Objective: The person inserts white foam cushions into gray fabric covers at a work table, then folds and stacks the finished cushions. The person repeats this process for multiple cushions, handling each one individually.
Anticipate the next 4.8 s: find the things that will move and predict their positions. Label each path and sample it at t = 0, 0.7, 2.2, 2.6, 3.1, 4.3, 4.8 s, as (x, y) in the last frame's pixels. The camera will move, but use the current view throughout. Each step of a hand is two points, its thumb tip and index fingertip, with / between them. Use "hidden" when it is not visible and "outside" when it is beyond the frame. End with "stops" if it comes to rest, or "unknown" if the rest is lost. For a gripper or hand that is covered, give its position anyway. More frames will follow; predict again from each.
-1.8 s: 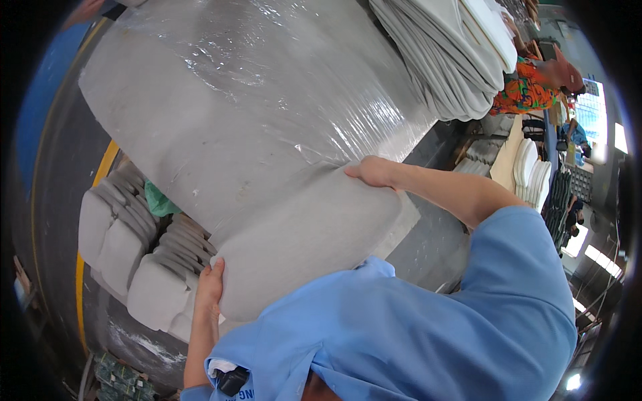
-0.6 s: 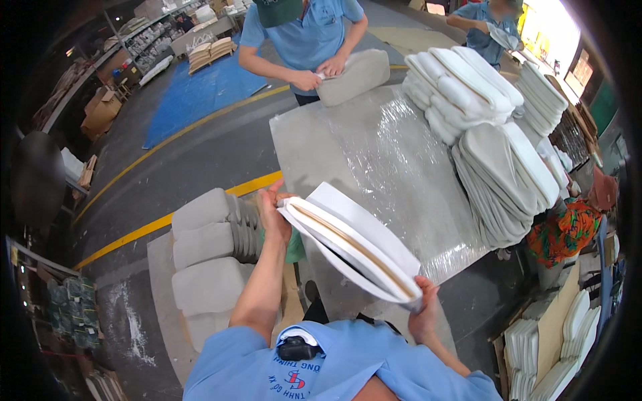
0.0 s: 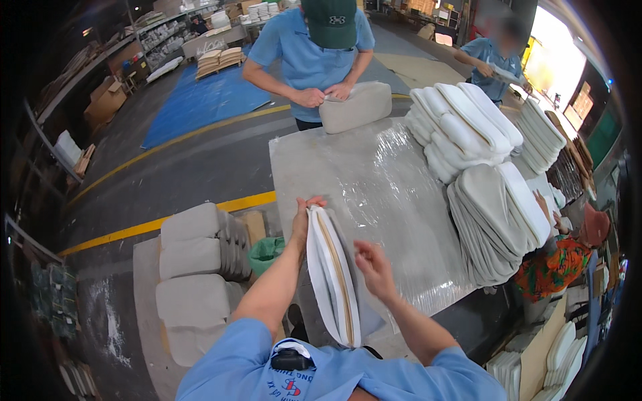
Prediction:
cushion in gray cover: (334, 276) (348, 272) (346, 274) (343, 278) (326, 279) (380, 291) (393, 300)
left hand: (295, 193)/(319, 194) (314, 192)/(335, 199) (339, 191)/(346, 208) (341, 191)/(345, 205) (277, 212)/(281, 218) (404, 254)/(410, 238) (438, 249)/(442, 247)
right hand: (352, 260)/(354, 241) (328, 204)/(325, 207) (342, 217)/(338, 220) (340, 218)/(337, 218) (416, 275)/(401, 269) (425, 253)/(430, 250) (439, 253)/(429, 258)

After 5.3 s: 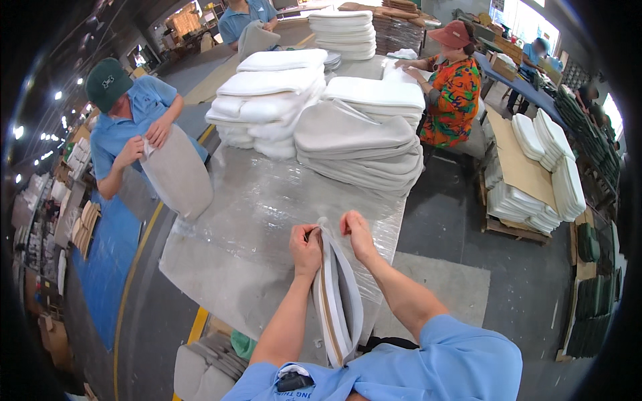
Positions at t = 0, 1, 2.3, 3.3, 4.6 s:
cushion in gray cover: (336, 291) (331, 299) (323, 309) (354, 300) outside
left hand: (315, 228)/(314, 228) (309, 233)/(305, 232) (241, 347)/(260, 342) (291, 364)/(302, 353) outside
right hand: (342, 214)/(333, 226) (307, 218)/(302, 225) (363, 229)/(352, 248) (387, 260)/(381, 271) (353, 376)/(354, 368)

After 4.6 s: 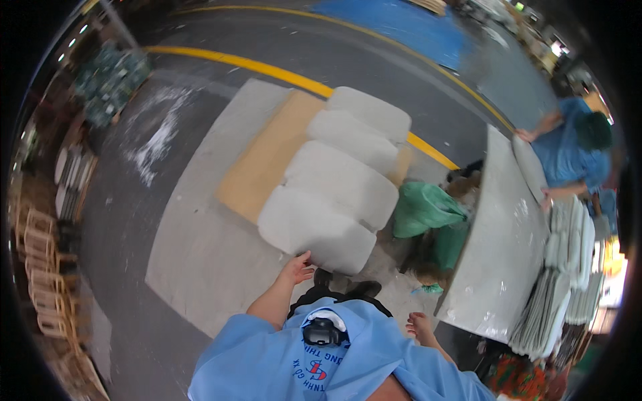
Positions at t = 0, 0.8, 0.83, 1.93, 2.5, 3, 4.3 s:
white foam cushion: (557, 326) (557, 326) (557, 326) (557, 326) (557, 326) (559, 320) (493, 294)
left hand: (310, 246)/(308, 252) (382, 281)/(373, 283) (388, 286)/(378, 288) (494, 321)/(492, 315) (499, 316)/(495, 310) (498, 319)/(494, 313) (465, 265)/(461, 265)
right hand: (406, 311)/(407, 311) (398, 360)/(397, 361) (398, 367)/(397, 367) (470, 378)/(467, 378) (539, 353)/(534, 357) (554, 342)/(549, 342) (513, 327)/(511, 315)

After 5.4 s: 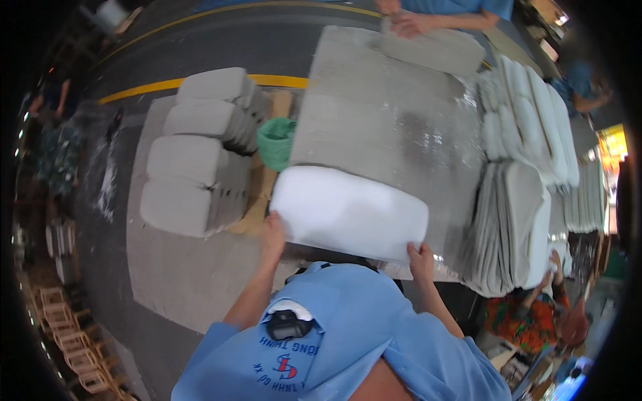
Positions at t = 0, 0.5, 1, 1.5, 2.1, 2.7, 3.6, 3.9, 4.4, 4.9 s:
white foam cushion: (348, 214) (350, 215) (349, 216) (370, 231) (369, 244) (369, 242) (369, 233) (369, 234) (376, 245) (372, 246)
gray fabric cover: (524, 216) (524, 216) (524, 216) (524, 216) (524, 216) (524, 216) (521, 222) (527, 225) (539, 204) (474, 170)
left hand: (273, 209)/(275, 216) (275, 211)/(271, 211) (270, 169)/(273, 179) (284, 179)/(297, 190) (350, 258)/(365, 233) (345, 254)/(358, 231) (346, 243)/(355, 222) (346, 245)/(355, 221) (362, 256)/(374, 224) (443, 190)/(456, 169)
right hand: (409, 243)/(410, 242) (419, 237)/(411, 238) (434, 207)/(423, 211) (464, 248)/(447, 247) (438, 266)/(427, 261) (427, 240)/(420, 237) (498, 206)/(502, 206) (526, 214)/(527, 209) (586, 215)/(578, 201) (533, 196)/(531, 171)

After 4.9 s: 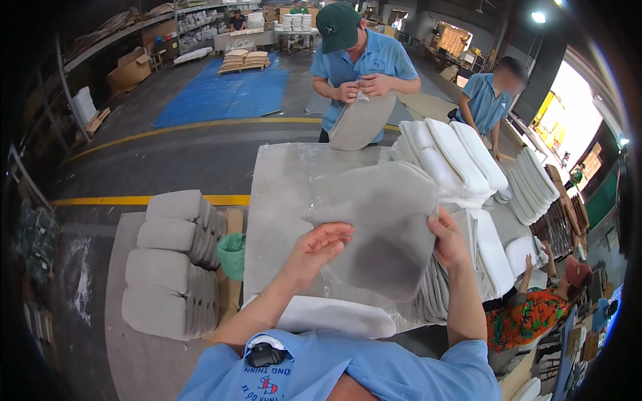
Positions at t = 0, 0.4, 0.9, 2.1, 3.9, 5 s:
gray fabric cover: (379, 226) (337, 267) (303, 256) (348, 219) (313, 261) (309, 267)
left hand: (341, 246)/(349, 230) (320, 240)/(311, 218) (280, 245)/(275, 215) (302, 280)/(309, 274) (296, 243)/(304, 231) (294, 249)/(302, 236)
right hand: (428, 218)/(421, 202) (351, 244)/(354, 223) (313, 259)/(312, 249) (443, 186)/(445, 170) outside (518, 376)/(536, 351)

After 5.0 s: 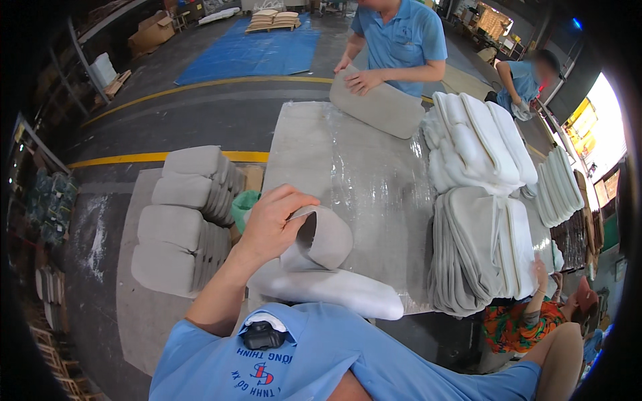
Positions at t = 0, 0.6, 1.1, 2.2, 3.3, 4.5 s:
gray fabric cover: (319, 239) (319, 235) (318, 225) (347, 207) (343, 229) (366, 255)
left hand: (305, 216)/(315, 203) (308, 207)/(315, 196) (314, 184)/(323, 175) (355, 189)/(355, 177) (313, 227)/(325, 205) (329, 293)/(355, 273)
right hand: outside/(536, 391) outside/(537, 379) (535, 387)/(574, 347) (367, 181)/(372, 178) (389, 206)/(386, 206) (395, 204)/(392, 204)

